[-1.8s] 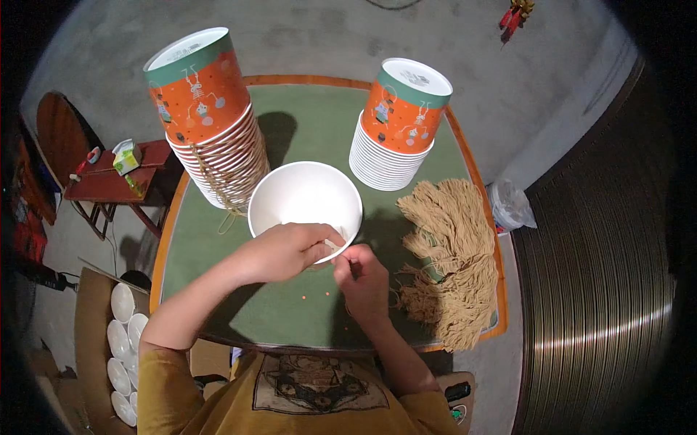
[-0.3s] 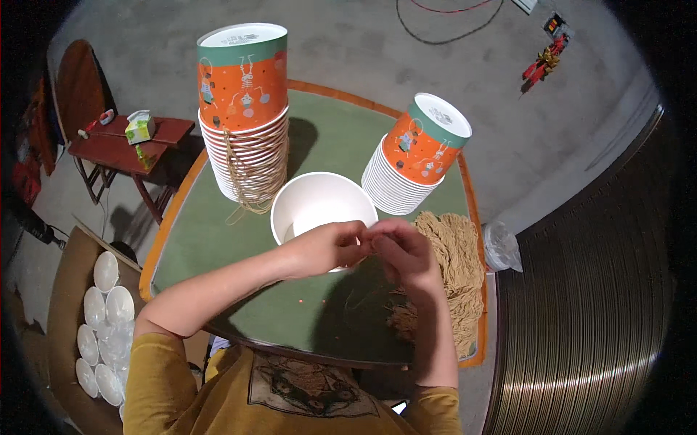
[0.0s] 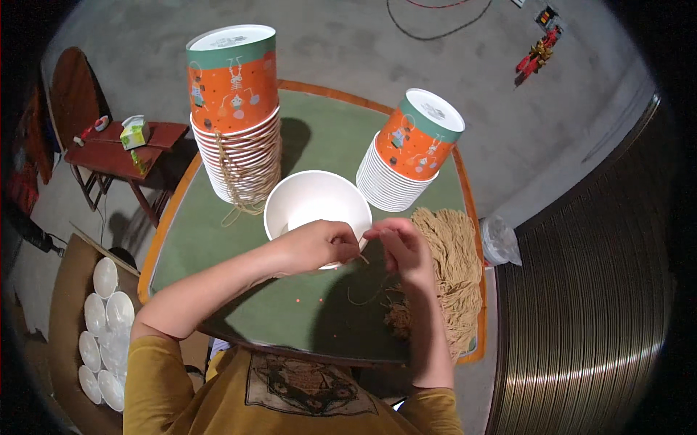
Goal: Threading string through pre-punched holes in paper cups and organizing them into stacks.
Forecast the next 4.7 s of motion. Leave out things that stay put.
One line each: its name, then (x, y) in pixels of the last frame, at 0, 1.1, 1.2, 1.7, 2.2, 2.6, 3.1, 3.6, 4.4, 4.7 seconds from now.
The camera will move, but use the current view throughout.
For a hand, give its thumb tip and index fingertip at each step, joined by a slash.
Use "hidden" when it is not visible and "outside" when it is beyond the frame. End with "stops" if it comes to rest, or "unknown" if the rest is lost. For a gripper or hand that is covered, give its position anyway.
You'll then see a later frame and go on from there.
piece of tan string: (363, 253) (361, 260) (359, 260) (354, 256) (351, 256) (361, 258) (356, 258) (354, 262) (342, 263) (347, 261)
left hand: (356, 254)/(353, 255) (357, 253)/(352, 256) (357, 253)/(353, 255) (348, 254)/(355, 252) (347, 250)/(354, 251) (346, 251)/(342, 252) (340, 261)/(357, 245) (337, 259)/(351, 245) (333, 260)/(331, 255) (337, 259)/(339, 245)
right hand: (379, 233)/(373, 230) (361, 259)/(368, 260) (357, 261)/(364, 262) (344, 268)/(348, 264) (344, 269)/(343, 258) (377, 253)/(378, 245) (347, 259)/(355, 258) (345, 260)/(354, 259) (340, 267)/(349, 265) (348, 264)/(350, 264)

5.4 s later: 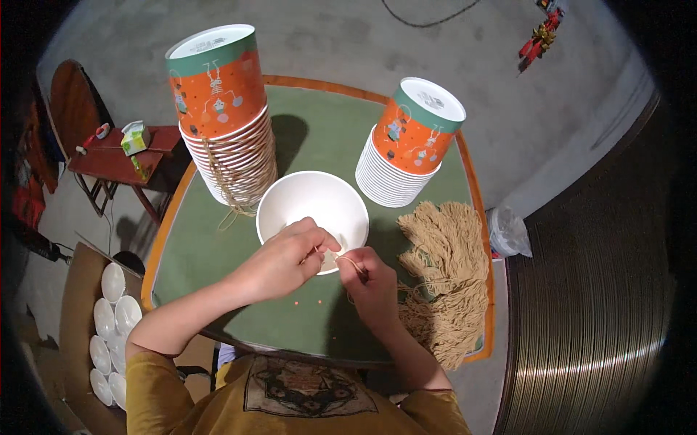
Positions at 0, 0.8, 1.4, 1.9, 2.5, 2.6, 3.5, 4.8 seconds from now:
orange paper cup with white interior: (313, 219) (313, 222) (311, 217) (303, 216) (283, 232) stops
piece of tan string: (345, 259) (344, 262) (345, 261) (338, 258) (334, 268) (335, 272) (333, 281) (314, 291)
left hand: (320, 256)/(330, 248) (331, 258)/(326, 258) (332, 259)/(331, 245) (326, 263)/(328, 241) (316, 276)/(318, 250) (316, 275)/(320, 249) (320, 280)/(327, 252) (311, 278)/(308, 274)
right hand: (342, 261)/(346, 262) (338, 267)/(347, 264) (340, 265)/(349, 261) (339, 261)/(341, 256) (330, 269)/(329, 264) (333, 274)/(337, 259) (327, 285)/(334, 273) (312, 301)/(314, 299)

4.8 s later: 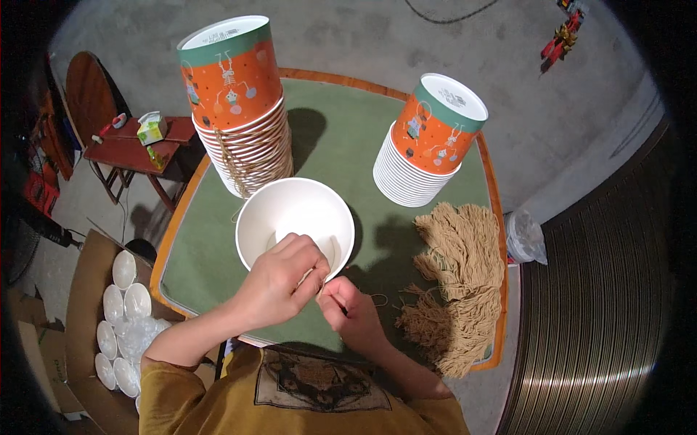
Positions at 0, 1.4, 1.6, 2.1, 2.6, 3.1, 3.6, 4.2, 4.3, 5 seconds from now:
orange paper cup with white interior: (295, 229) (350, 198) (338, 193) (341, 196) (341, 196) (341, 196) (341, 196) (341, 196) (341, 196) (312, 233)
piece of tan string: (325, 289) (322, 266) (324, 252) (324, 256) (323, 265) (313, 281) (309, 282) (329, 278) (355, 297) (354, 206)
left hand: (321, 276)/(318, 272) (313, 246)/(315, 236) (314, 237)/(313, 226) (304, 247)/(303, 241) (324, 261)/(329, 265) (324, 241)/(330, 243) (321, 245)/(327, 248) (330, 281)/(337, 274) (355, 298)/(363, 270) (283, 214)/(267, 214)
right hand: (322, 299)/(324, 298) (325, 281)/(324, 281) (322, 262)/(315, 269) (318, 265)/(308, 274) (317, 285)/(305, 294) (307, 300)/(300, 309) (304, 302)/(296, 309) (329, 323)/(325, 318) (355, 329)/(357, 316) (414, 201)/(406, 195)

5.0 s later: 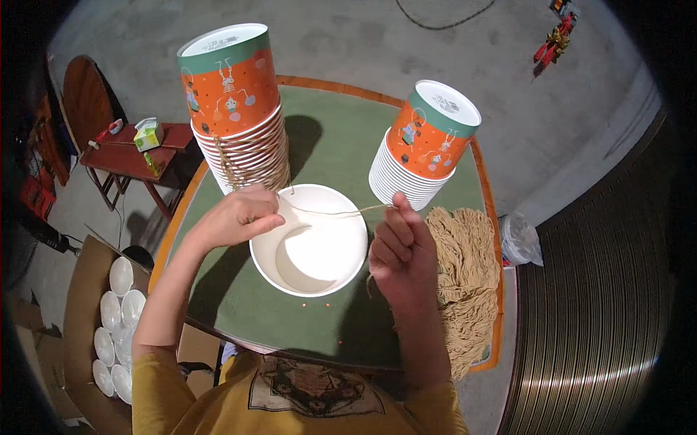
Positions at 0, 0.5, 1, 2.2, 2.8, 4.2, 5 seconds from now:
orange paper cup with white interior: (308, 239) (308, 233) (308, 233) (295, 218) (293, 218) (294, 216) (309, 220)
piece of tan string: (348, 212) (340, 216) (348, 223) (337, 203) (336, 194) (321, 174) (358, 218)
left hand: (280, 221)/(264, 222) (357, 287)/(350, 244) (335, 303)/(338, 283) (281, 234)/(289, 230) (283, 236)/(292, 235) (322, 250)/(318, 251) (349, 233)/(349, 232)
right hand: (406, 205)/(398, 201) (391, 209)/(382, 201) (392, 258)/(395, 245) (325, 264)/(330, 258) (309, 264)/(313, 261) (329, 263)/(337, 255) (380, 246)/(374, 231)

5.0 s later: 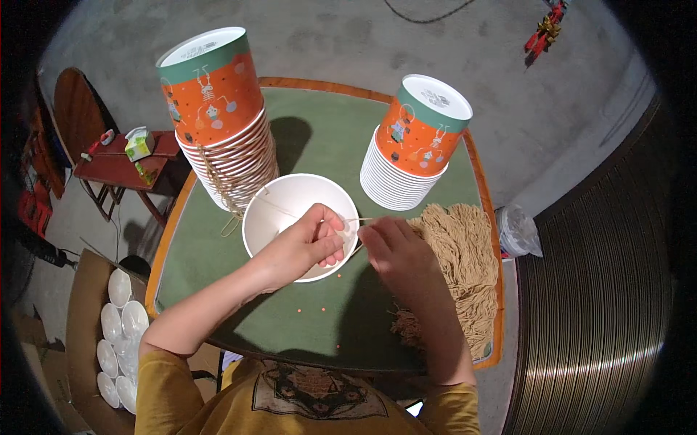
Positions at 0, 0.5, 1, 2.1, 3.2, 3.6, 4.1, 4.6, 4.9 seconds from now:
piece of tan string: (351, 221) (344, 239) (335, 223) (334, 236) (335, 238) (337, 240) (342, 239) (342, 246) (340, 250)
left hand: (342, 236)/(342, 235) (339, 250)/(339, 253) (348, 249)/(349, 258) (348, 246)/(347, 260) (339, 258)/(347, 249) (345, 260)/(351, 251) (345, 262)/(358, 239) (343, 262)/(357, 242) (341, 256)/(353, 238)
right hand: (374, 248)/(367, 233) (347, 249)/(349, 241) (361, 243)/(363, 233) (356, 257)/(363, 251) (351, 266)/(354, 251) (354, 260)/(358, 253) (361, 261)/(367, 252) (346, 271)/(356, 261) (351, 276)/(346, 266)

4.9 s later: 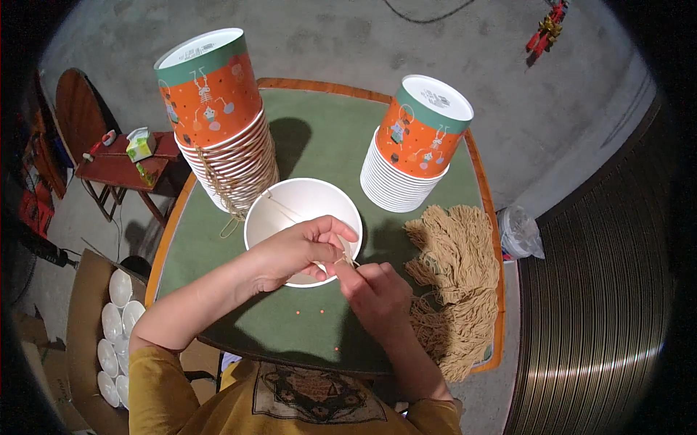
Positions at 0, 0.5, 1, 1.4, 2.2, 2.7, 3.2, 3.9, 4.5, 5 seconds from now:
piece of tan string: (339, 252) (341, 249) (342, 249) (344, 250) (340, 255) (293, 219) (298, 217) (295, 219) stops
left hand: (340, 259)/(353, 241) (340, 253)/(350, 248) (350, 265)/(352, 263) (351, 260)/(350, 268) (345, 259)/(350, 254) (342, 264)/(356, 240) (342, 267)/(358, 242) (334, 265)/(331, 259) (336, 269)/(339, 251) (337, 269)/(345, 239)
right hand: (350, 278)/(344, 268) (355, 276)/(358, 265) (365, 260)/(369, 248) (364, 267)/(368, 260) (342, 277)/(346, 270) (352, 269)/(355, 259) (348, 267)/(354, 260) (343, 272)/(353, 264) (346, 268)/(351, 267) (349, 265)/(351, 264)

